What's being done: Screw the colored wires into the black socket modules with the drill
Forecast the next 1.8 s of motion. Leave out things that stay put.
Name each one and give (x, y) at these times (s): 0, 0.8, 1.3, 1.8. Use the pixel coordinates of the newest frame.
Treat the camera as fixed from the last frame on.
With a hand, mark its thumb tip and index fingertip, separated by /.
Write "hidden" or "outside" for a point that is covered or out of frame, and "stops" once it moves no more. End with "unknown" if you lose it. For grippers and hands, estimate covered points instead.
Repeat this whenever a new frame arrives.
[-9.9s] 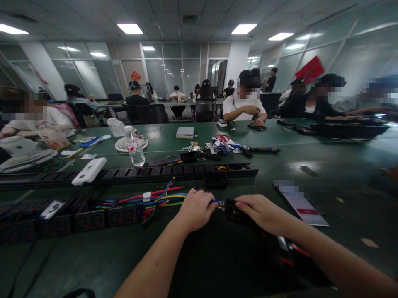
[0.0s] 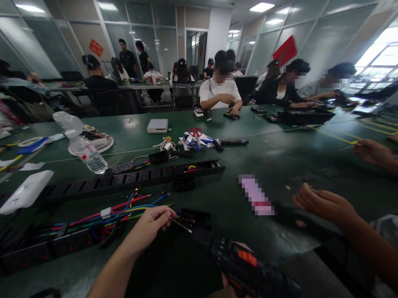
black and orange cordless drill: (246, 265) (242, 254) (243, 232) (227, 214)
left hand: (173, 212)/(175, 217) (169, 208)/(175, 209) (168, 207)/(171, 208) (178, 211)/(182, 212)
right hand: (312, 195)/(307, 190) (249, 263)/(231, 266) (249, 238)/(226, 238) (230, 219)/(215, 217)

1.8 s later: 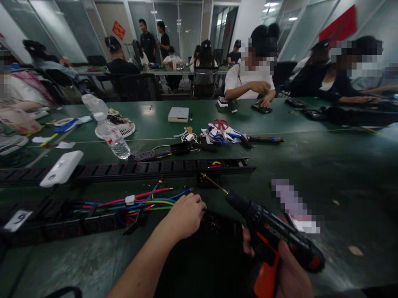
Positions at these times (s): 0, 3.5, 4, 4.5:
black and orange cordless drill: (272, 230) hidden (258, 291) (250, 295)
black terminal module: (221, 226) (223, 225) (223, 221) (224, 215)
left hand: (204, 211)/(206, 211) (202, 217)/(212, 212) (209, 226)/(211, 215) (214, 223)/(213, 207)

